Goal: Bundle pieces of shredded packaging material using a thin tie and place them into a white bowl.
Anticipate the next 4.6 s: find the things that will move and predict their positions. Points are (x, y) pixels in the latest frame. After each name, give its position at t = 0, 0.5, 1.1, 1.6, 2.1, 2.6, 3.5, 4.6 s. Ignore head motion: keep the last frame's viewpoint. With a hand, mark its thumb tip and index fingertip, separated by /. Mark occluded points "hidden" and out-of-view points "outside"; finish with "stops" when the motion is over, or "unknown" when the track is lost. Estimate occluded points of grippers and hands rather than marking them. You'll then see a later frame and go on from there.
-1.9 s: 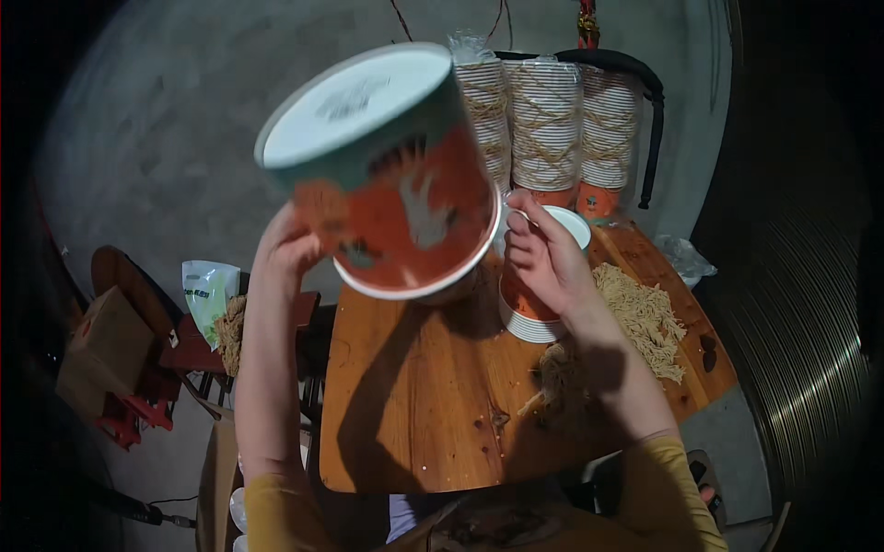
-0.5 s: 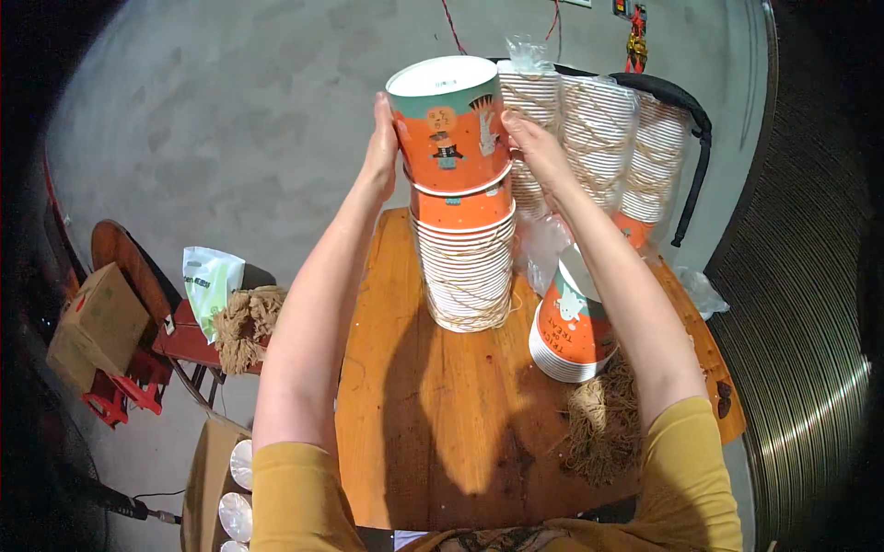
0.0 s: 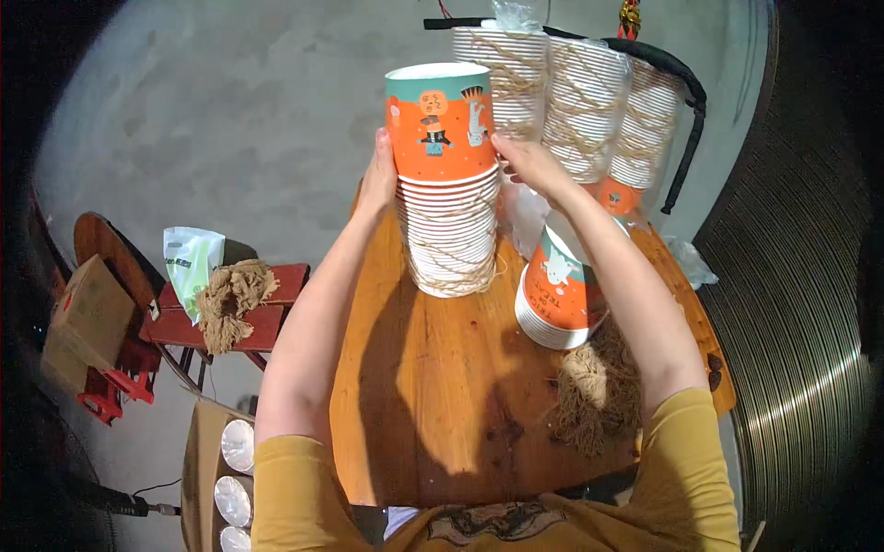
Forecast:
orange Halloween paper bucket: (562, 276) (574, 275) (581, 248) (599, 225) (598, 256) (491, 372) (490, 373) (449, 380)
piece of tan twine: hidden hidden hidden hidden hidden hidden (506, 452) (492, 392)
left hand: (382, 130)/(395, 126) (489, 306)/(484, 289) (524, 298)/(502, 271) (504, 288)/(500, 273) (512, 291)/(503, 250) (474, 410)/(481, 393) (509, 411)/(517, 387) (483, 407)/(477, 385)
right hand: (490, 135)/(485, 152) (586, 272)/(591, 262) (575, 219)/(583, 215) (597, 178)/(604, 172) (687, 294)/(683, 282) (651, 381)/(652, 383) (519, 457)/(524, 453) (498, 402)/(505, 396)

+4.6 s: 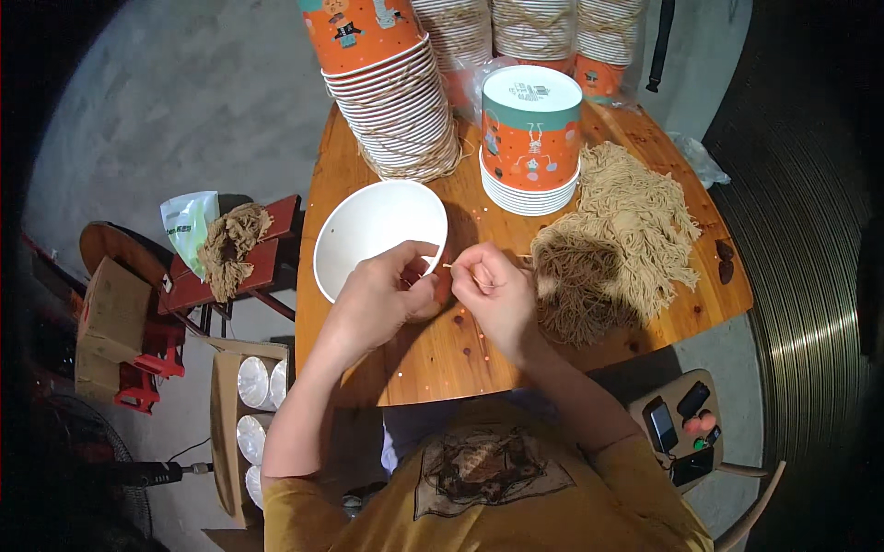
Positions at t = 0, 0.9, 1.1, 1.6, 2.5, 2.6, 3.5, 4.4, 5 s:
orange Halloween paper bucket: (383, 246) (387, 249) (388, 247) (381, 257) (418, 248) stops
piece of tan twine: (449, 266) (451, 271) (450, 272) (452, 262) (450, 241) (455, 242) (470, 239) (488, 244) (491, 227)
left hand: (433, 279)/(431, 260) (431, 270)/(441, 262) (436, 262)/(433, 266) (414, 209)/(419, 225) (460, 242)/(468, 244) (465, 246)/(471, 247) (465, 232)/(465, 238) (484, 258)/(477, 241) (481, 232)/(476, 245)
right hand: (457, 278)/(464, 270) (451, 273)/(458, 267) (452, 274)/(460, 269) (473, 264)/(475, 251) (443, 208)/(436, 202) (445, 208)/(436, 203) (470, 249)/(478, 259) (501, 238)/(501, 255) (497, 237)/(501, 247)

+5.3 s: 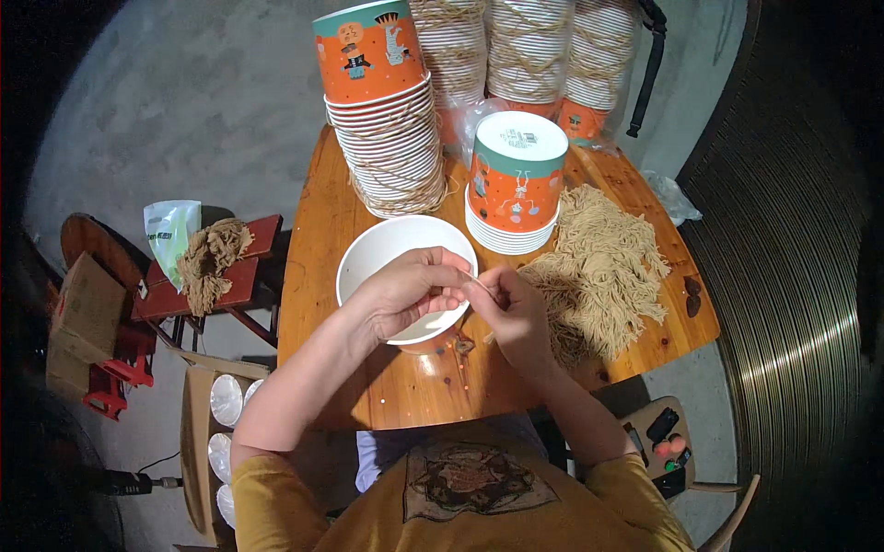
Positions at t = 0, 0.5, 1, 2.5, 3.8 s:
piece of tan twine: (481, 286) (463, 274) (477, 274) stops
right hand: (472, 286)/(480, 294) (491, 267)/(482, 271) (479, 283)/(483, 279) (479, 285)/(484, 280) (490, 282)/(487, 271)

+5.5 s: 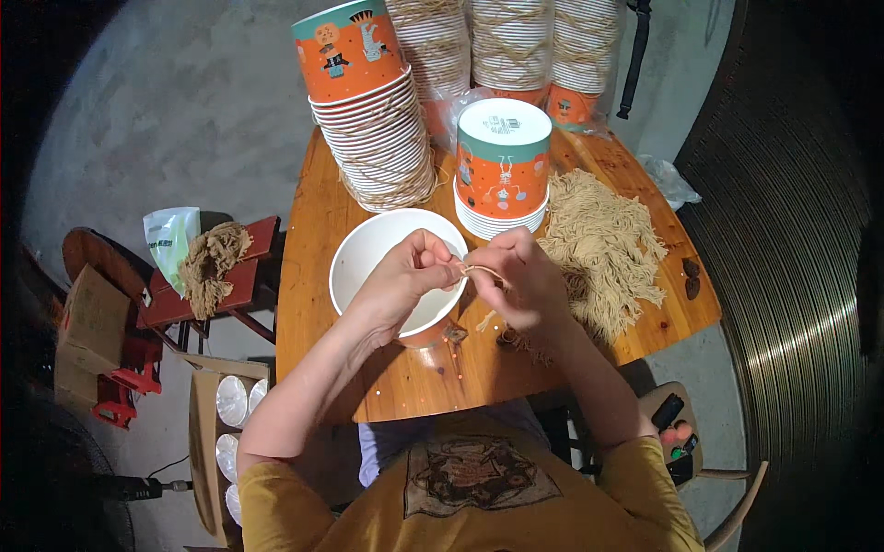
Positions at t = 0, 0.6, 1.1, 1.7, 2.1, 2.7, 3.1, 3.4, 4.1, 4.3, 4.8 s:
orange Halloween paper bucket: (399, 276) (399, 276) (401, 275) (397, 275) (398, 274) (397, 273) (399, 261) (418, 266) (418, 265) (410, 268) (419, 273)
piece of tan twine: (474, 269) (467, 263) (467, 269) (466, 264) (476, 268) (468, 272) (468, 266) (424, 286) (434, 272) stops
left hand: (458, 271)/(446, 258) (460, 272)/(456, 260) (452, 273)/(448, 265) (459, 267)/(451, 263) (459, 265)/(452, 258) (457, 266)/(454, 250) (429, 318)/(419, 306) (386, 317)/(393, 299) (415, 331)/(412, 319) (395, 336)/(396, 323) (405, 338)/(401, 315)
right hand: (483, 273)/(480, 258) (478, 270)/(481, 263) (479, 274)/(484, 267) (479, 274)/(483, 267) (487, 259)/(480, 256) (480, 272)/(484, 275) (484, 243)/(474, 240) (427, 262)/(421, 254) (436, 239)/(432, 235) (438, 243)/(433, 240) (438, 253)/(431, 250)

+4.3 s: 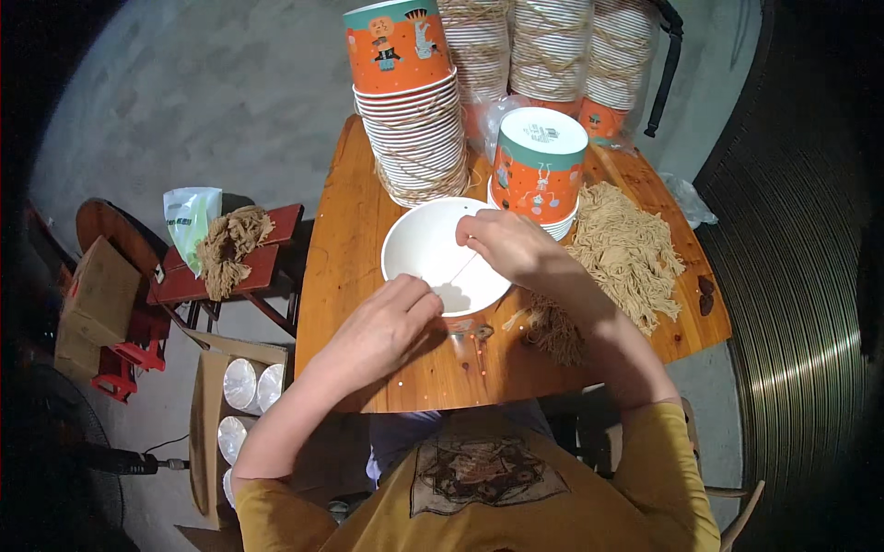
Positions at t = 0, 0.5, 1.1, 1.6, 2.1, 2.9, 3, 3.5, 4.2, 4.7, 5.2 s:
orange Halloween paper bucket: (447, 262) (455, 268) (441, 267) (407, 269) (410, 263) (412, 250) (412, 250) (410, 250) (414, 261) (423, 266) (423, 266)
piece of tan twine: (463, 268) (463, 274) (459, 263) (474, 242) (464, 277) (463, 252) (463, 251) (460, 248) (455, 264) (472, 262) (448, 237)
left hand: (429, 327)/(431, 314) (439, 330)/(438, 306) (376, 309)/(389, 300) (349, 261)/(352, 259) (452, 299)/(449, 278) (421, 307)/(438, 247) (421, 307)/(439, 246) (435, 281)/(445, 260) (448, 249)/(443, 253) (469, 261)/(469, 263) (479, 270)/(483, 272)
right hand: (475, 241)/(469, 238) (473, 250)/(465, 247) (501, 230)/(491, 233) (578, 222)/(561, 213) (490, 277)/(484, 288) (463, 304)/(469, 304) (463, 303)/(467, 303) (457, 291)/(457, 293) (474, 281)/(482, 277) (471, 254)/(472, 253) (478, 250)/(477, 241)

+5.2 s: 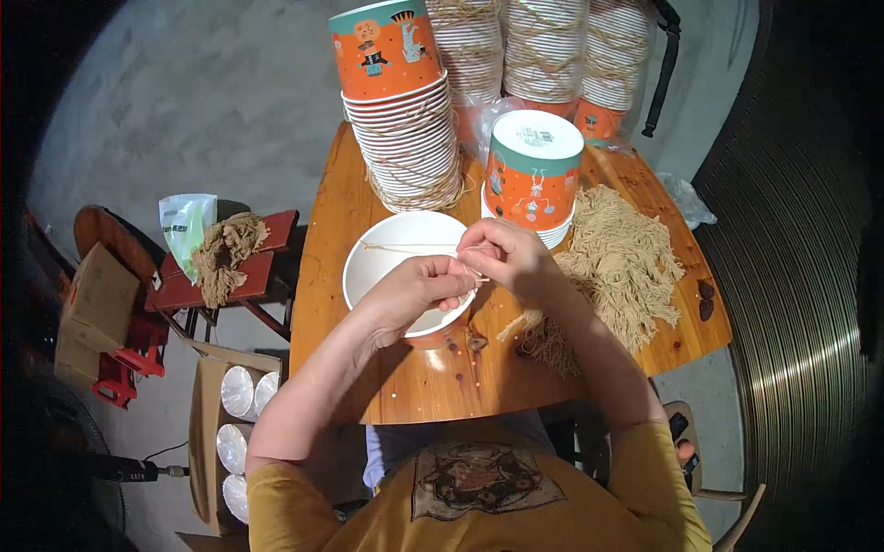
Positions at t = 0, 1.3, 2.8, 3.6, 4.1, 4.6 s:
piece of tan twine: (437, 247) (468, 278) (465, 279) (468, 277) (472, 281) (476, 280)
left hand: (469, 281)/(473, 283) (465, 283)/(473, 278) (459, 278)/(467, 269) (459, 277)/(460, 267) (459, 286)/(455, 279) (461, 283)/(455, 274)
right hand: (468, 260)/(467, 250) (485, 282)/(478, 274) (475, 294)/(473, 285) (473, 286)/(482, 281) stops

